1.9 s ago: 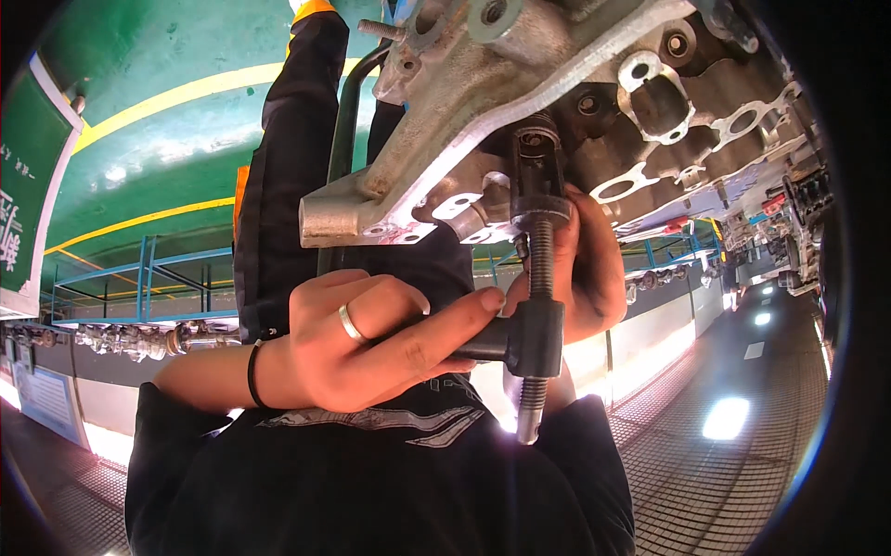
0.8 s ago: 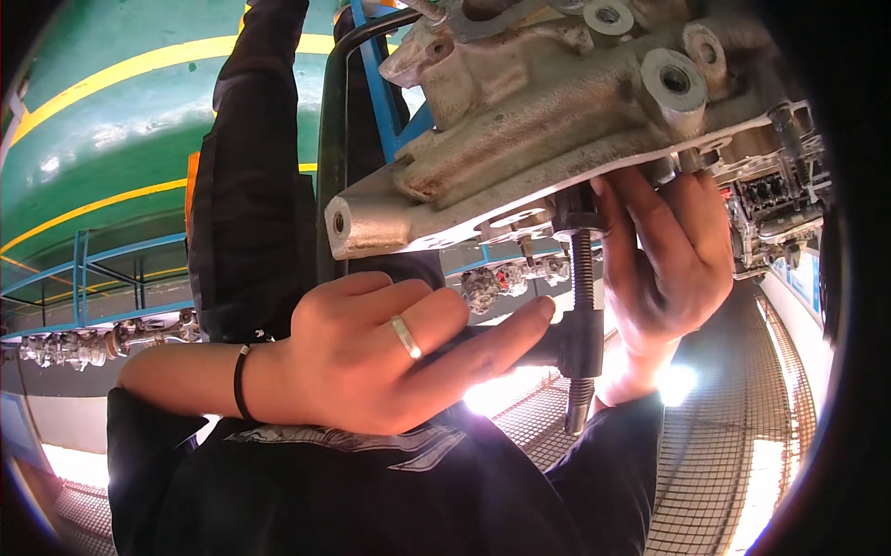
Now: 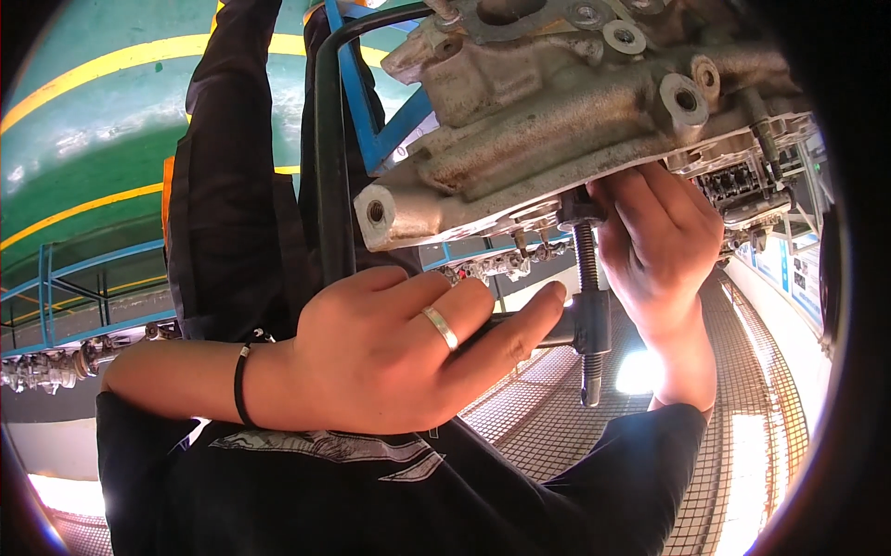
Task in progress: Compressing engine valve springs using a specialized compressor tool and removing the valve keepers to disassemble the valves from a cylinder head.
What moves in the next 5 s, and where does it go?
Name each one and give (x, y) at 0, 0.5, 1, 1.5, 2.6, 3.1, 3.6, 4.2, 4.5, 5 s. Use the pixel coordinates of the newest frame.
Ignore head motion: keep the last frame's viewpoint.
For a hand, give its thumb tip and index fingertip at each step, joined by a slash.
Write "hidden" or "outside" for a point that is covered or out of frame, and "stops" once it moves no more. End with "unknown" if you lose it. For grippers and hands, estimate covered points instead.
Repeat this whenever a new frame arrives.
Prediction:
black C-clamp valve spring compressor: (590, 322) (568, 320) (552, 325) (555, 332) (556, 335) (548, 333) (551, 333) (541, 318) (527, 305) (523, 323)
left hand: (478, 326)/(535, 298) (460, 343)/(508, 285) (457, 362)/(480, 286) (467, 370)/(491, 293) (462, 376)/(486, 297) (464, 372)/(477, 295) (471, 365)/(482, 295) (480, 348)/(492, 271) (495, 336)/(504, 256) (505, 336)/(490, 260)
right hand: (601, 178)/(594, 152) (591, 205)/(602, 174) (586, 205)/(568, 159) (585, 211)/(568, 155) (590, 219)/(568, 163) (591, 218)/(563, 168) (580, 275)/(564, 179) (627, 252)/(626, 210) (549, 239)/(584, 193) (533, 207)/(551, 153)

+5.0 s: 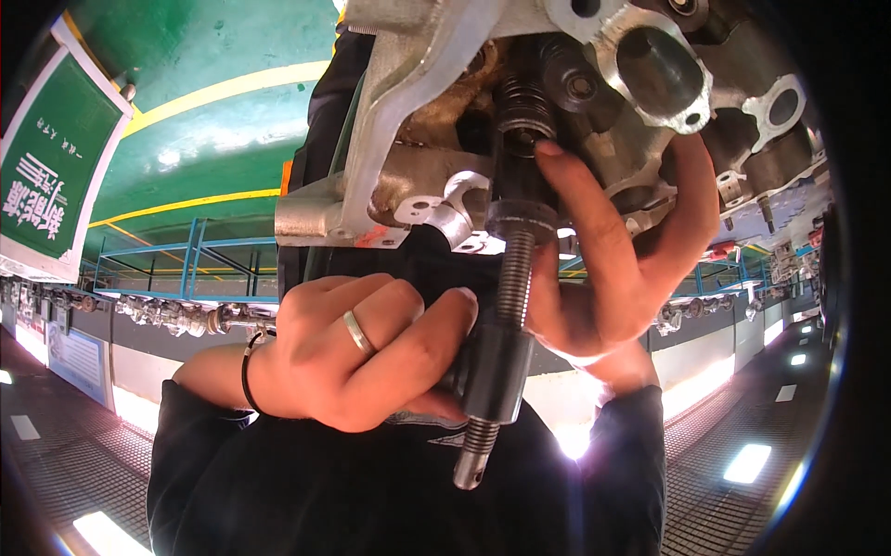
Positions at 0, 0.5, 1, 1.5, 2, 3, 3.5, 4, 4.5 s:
black C-clamp valve spring compressor: (497, 374) (506, 383) (497, 380) (486, 351) (487, 352) (510, 363) (539, 365) (539, 373) (536, 374)
left hand: (477, 383)/(457, 287) (475, 394)/(465, 302) (474, 395)/(460, 297) (477, 386)/(454, 273) (483, 397)/(454, 269) (478, 375)/(464, 285) (492, 386)/(482, 288) (483, 383)/(485, 305) (479, 383)/(484, 301)
right hand: (553, 229)/(555, 150) (582, 238)/(558, 155) (591, 255)/(611, 201) (528, 243)/(557, 194) (524, 228)/(556, 172) (561, 237)/(562, 145) (593, 222)/(567, 140) (581, 223)/(574, 145) (590, 231)/(593, 152)

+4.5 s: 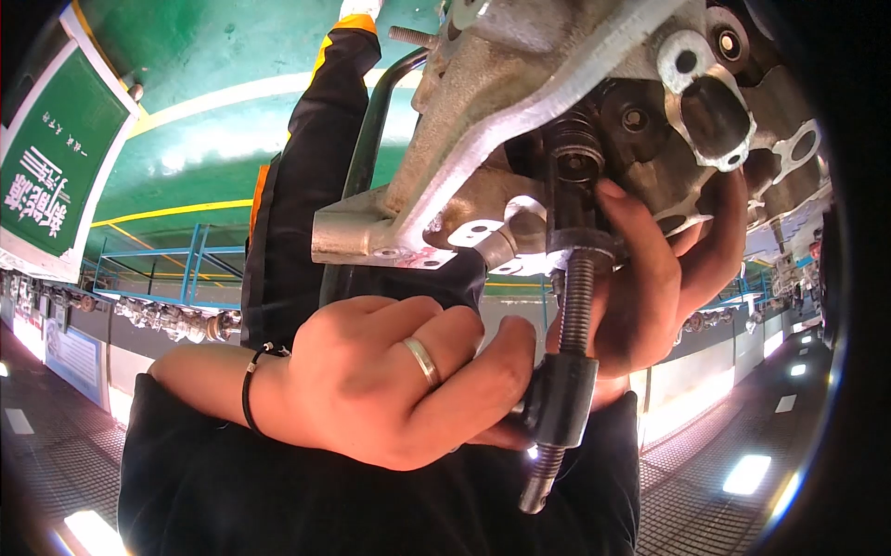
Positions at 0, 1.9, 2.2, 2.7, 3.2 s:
black C-clamp valve spring compressor: (562, 400) (494, 323) (486, 332) (513, 335) (543, 274)
left hand: (502, 408)/(513, 328) (475, 352)/(462, 287) (464, 359)/(457, 298) (491, 385)/(480, 308) (501, 316)/(492, 277)
right hand: (625, 258)/(626, 177) (667, 224)/(748, 196) (663, 216)/(747, 186) (666, 219)/(748, 184) (670, 203)/(747, 183)

